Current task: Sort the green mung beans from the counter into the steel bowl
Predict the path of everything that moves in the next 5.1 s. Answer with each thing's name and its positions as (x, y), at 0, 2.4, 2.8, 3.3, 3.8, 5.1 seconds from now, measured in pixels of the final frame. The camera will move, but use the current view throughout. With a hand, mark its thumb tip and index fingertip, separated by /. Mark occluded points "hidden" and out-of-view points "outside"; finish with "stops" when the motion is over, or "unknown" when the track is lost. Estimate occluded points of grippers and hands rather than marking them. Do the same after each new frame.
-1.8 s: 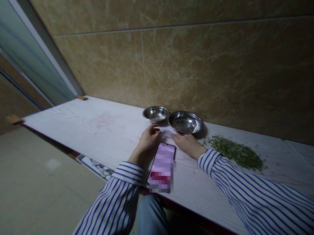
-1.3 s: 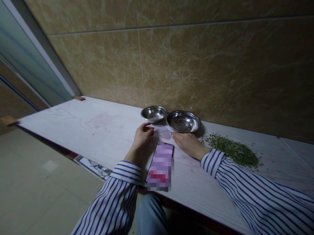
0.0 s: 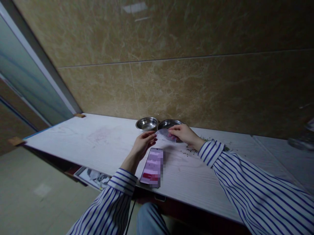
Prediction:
large steel bowl: (170, 124) hidden (175, 122) (181, 122) (194, 133) (213, 181)
clear plastic scraper: (166, 134) (191, 124) (196, 122) (210, 123) (229, 135) (265, 156)
right hand: (169, 131)/(166, 133) (189, 120)/(191, 120) (194, 117)/(196, 118) (206, 118)/(210, 119) (225, 128)/(230, 130) (270, 158)/(273, 161)

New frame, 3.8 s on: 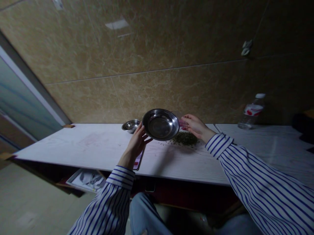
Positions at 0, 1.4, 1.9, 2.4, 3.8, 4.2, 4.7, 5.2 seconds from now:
large steel bowl: (161, 125) (176, 157) (179, 160) hidden (185, 203) (189, 202) stops
clear plastic scraper: (183, 123) (210, 135) (207, 140) (206, 141) (204, 139) (198, 136) (195, 134) (190, 136)
left hand: (147, 125)/(146, 119) (158, 154)/(161, 151) (159, 154)/(163, 152) unknown
right hand: (181, 118)/(182, 119) (212, 135)/(215, 137) (210, 139)/(211, 142) (210, 139)/(210, 141) (204, 139)/(207, 139) (201, 137)/(200, 136) (199, 134)/(197, 133) (194, 138)/(191, 137)

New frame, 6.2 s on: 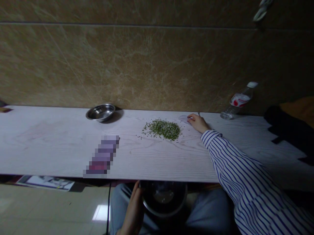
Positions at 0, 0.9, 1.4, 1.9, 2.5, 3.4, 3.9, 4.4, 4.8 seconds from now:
clear plastic scraper: (185, 119) (180, 131) (180, 130) (177, 119) (174, 127) (163, 113) (158, 120) (160, 128) (159, 133)
pile of green mung beans: (163, 129) (163, 129) (164, 132) (163, 131) (164, 132) (166, 133) (166, 134) (166, 137) (166, 138)
right hand: (188, 120)/(186, 118) (183, 133)/(181, 131) (182, 131)/(180, 129) (181, 120)/(179, 119) (177, 128)/(174, 127) (167, 112)/(163, 111) (163, 118)/(160, 119) (165, 126)/(161, 127) (165, 129)/(161, 131)

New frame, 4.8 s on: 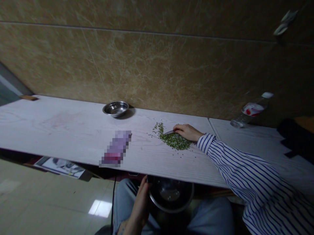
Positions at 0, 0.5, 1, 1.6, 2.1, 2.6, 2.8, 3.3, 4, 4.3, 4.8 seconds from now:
large steel bowl: (171, 193) (168, 193) (166, 190) (166, 191) (163, 190) (168, 191) (169, 192) (173, 194) stops
clear plastic scraper: (169, 133) (161, 116) (158, 126) (157, 130) (151, 132) (161, 139) (165, 140) (173, 132) (180, 125) (179, 133) (176, 143)
left hand: (151, 183)/(152, 172) (147, 182)/(149, 173) (145, 181)/(146, 171) (146, 183)/(147, 172) (144, 183)/(145, 172) (148, 183)/(148, 173) (150, 184)/(150, 174) (153, 183)/(155, 174) (154, 183)/(154, 173) (155, 184)/(155, 174) (154, 187)/(153, 176)
right hand: (176, 131)/(172, 131) (166, 114)/(162, 114) (164, 123)/(160, 124) (163, 127)/(158, 128) (156, 129)/(152, 131) (166, 134)/(163, 139) (170, 135)/(167, 139) (180, 134)/(175, 132) (184, 125)/(181, 123) (184, 134)/(179, 131) (184, 146)/(178, 143)

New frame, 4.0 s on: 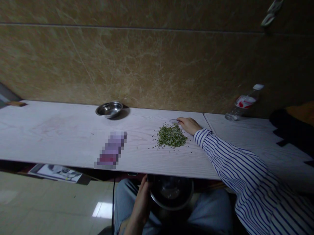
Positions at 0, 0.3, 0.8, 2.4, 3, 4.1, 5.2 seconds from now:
large steel bowl: (171, 191) (172, 191) (171, 192) hidden (171, 193) (170, 195) (174, 196)
clear plastic scraper: (175, 122) (174, 130) (171, 141) (170, 146) (166, 155) (184, 149) (193, 140)
right hand: (179, 122)/(176, 120) (179, 131)/(174, 128) (179, 142)/(173, 140) (179, 147)/(172, 145) (178, 157)/(169, 155) (194, 154)/(186, 151) (203, 143)/(197, 140)

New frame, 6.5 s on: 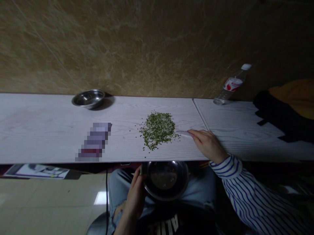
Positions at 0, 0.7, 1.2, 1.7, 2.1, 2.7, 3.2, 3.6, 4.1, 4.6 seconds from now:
clear plastic scraper: (184, 134) (184, 139) (182, 140) (181, 138) (180, 136) (177, 138) (178, 138) (177, 139) (183, 139) (177, 144)
right hand: (193, 135)/(186, 133) (193, 141)/(187, 137) (191, 142)/(185, 137) (190, 141)/(184, 137) (188, 139)/(182, 135) (187, 139)/(180, 136) (187, 140)/(180, 137) (187, 141)/(180, 138) (190, 142)/(184, 137) (185, 148)/(179, 142)

